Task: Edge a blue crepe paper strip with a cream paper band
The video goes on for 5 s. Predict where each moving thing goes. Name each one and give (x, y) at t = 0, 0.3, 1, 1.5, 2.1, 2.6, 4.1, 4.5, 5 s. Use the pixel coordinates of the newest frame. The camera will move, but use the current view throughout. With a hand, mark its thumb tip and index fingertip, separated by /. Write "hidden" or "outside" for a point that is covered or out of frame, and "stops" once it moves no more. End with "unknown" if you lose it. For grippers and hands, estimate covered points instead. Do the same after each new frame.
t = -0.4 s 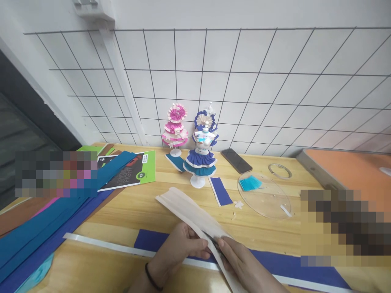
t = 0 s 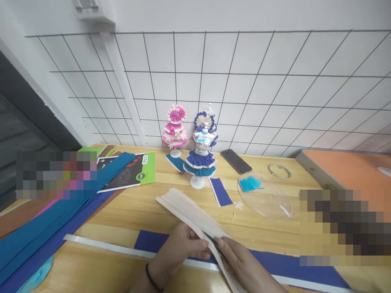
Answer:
small yellow-handled snips: (218, 246) (217, 245) (214, 241) (212, 241) (214, 244) (210, 240) (209, 236) stops
left hand: (215, 244)/(216, 237) (212, 243)/(214, 239) (209, 239)/(209, 231) (210, 240)/(209, 234) (203, 232)/(203, 231) (205, 237)/(205, 234) (201, 230)/(200, 228) stops
right hand: (216, 237)/(214, 258) (217, 238)/(215, 258) (216, 237)/(213, 257) (215, 236)/(212, 258) (217, 238)/(214, 259) (214, 236)/(213, 259) (212, 230)/(209, 251) stops

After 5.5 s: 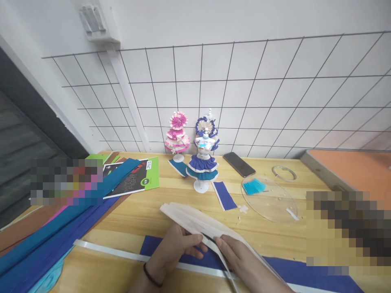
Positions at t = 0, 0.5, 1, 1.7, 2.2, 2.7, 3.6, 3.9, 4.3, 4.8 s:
wide cream crepe paper sheet: (213, 229) (213, 231) (214, 236) (223, 231) (221, 231) (221, 231) (220, 227) stops
small yellow-handled snips: (212, 240) (230, 256) (239, 239) (249, 222) (239, 237) (225, 258) (215, 246) stops
left hand: (207, 237)/(207, 232) (206, 235)/(207, 231) (201, 225)/(202, 228) (203, 226)/(204, 223) (205, 229)/(206, 227) (209, 237)/(207, 230) (209, 239)/(209, 230) (208, 240)/(209, 230) (208, 239)/(209, 231) (206, 233)/(206, 228)
right hand: (215, 236)/(219, 258) (219, 264)/(222, 268) unknown

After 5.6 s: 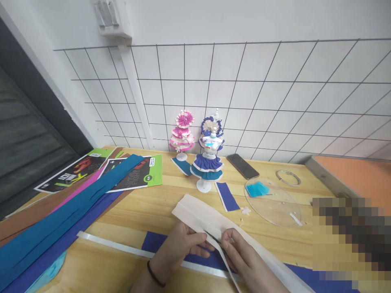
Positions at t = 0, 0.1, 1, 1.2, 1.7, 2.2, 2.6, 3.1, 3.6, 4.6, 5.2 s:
wide cream crepe paper sheet: (226, 225) (226, 225) (234, 227) (234, 227) (242, 232) (244, 234) stops

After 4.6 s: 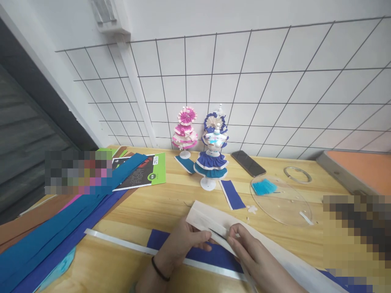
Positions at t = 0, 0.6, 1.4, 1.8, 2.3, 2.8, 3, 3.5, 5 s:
wide cream crepe paper sheet: (252, 234) (253, 234) (253, 234) (253, 235) (254, 234) (257, 237) stops

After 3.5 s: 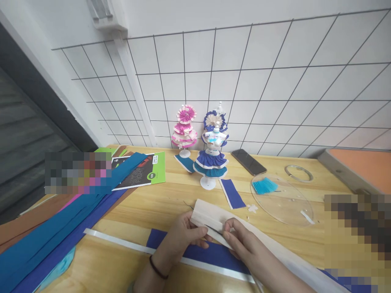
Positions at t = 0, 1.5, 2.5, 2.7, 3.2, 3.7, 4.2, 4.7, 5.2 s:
wide cream crepe paper sheet: (257, 235) (259, 237) (259, 237) (258, 237) (260, 239) (267, 246) (264, 245) (261, 242) (260, 243)
small yellow-handled snips: (219, 232) (220, 235) (218, 235) (218, 236) (220, 234) (220, 229) (218, 230) (215, 227) (211, 221)
left hand: (211, 229)/(211, 222) (212, 232)/(208, 221) (214, 235)/(210, 223) (214, 235)/(210, 223) (211, 230)/(207, 212) (205, 219)/(201, 204) (204, 218)/(200, 205) (202, 217)/(198, 202) (202, 216)/(196, 202)
right hand: (224, 230)/(226, 239) (226, 232)/(228, 239) (224, 232)/(228, 241) (223, 233)/(228, 241) (225, 230)/(228, 238) (225, 224)/(229, 234) (221, 224)/(225, 234) (216, 220)/(219, 230) (215, 219)/(217, 226)

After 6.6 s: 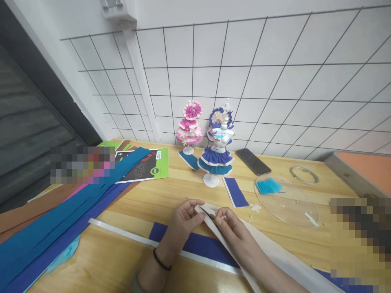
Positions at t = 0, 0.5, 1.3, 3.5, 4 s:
wide cream crepe paper sheet: (264, 242) (264, 242) (266, 243) (123, 206) (123, 206)
small yellow-handled snips: (213, 217) (212, 216) (211, 217) (169, 233) (284, 239)
right hand: (217, 214)/(219, 223) (217, 214)/(218, 222) (216, 212)/(219, 220) (168, 236)/(163, 224) (290, 252)/(280, 237)

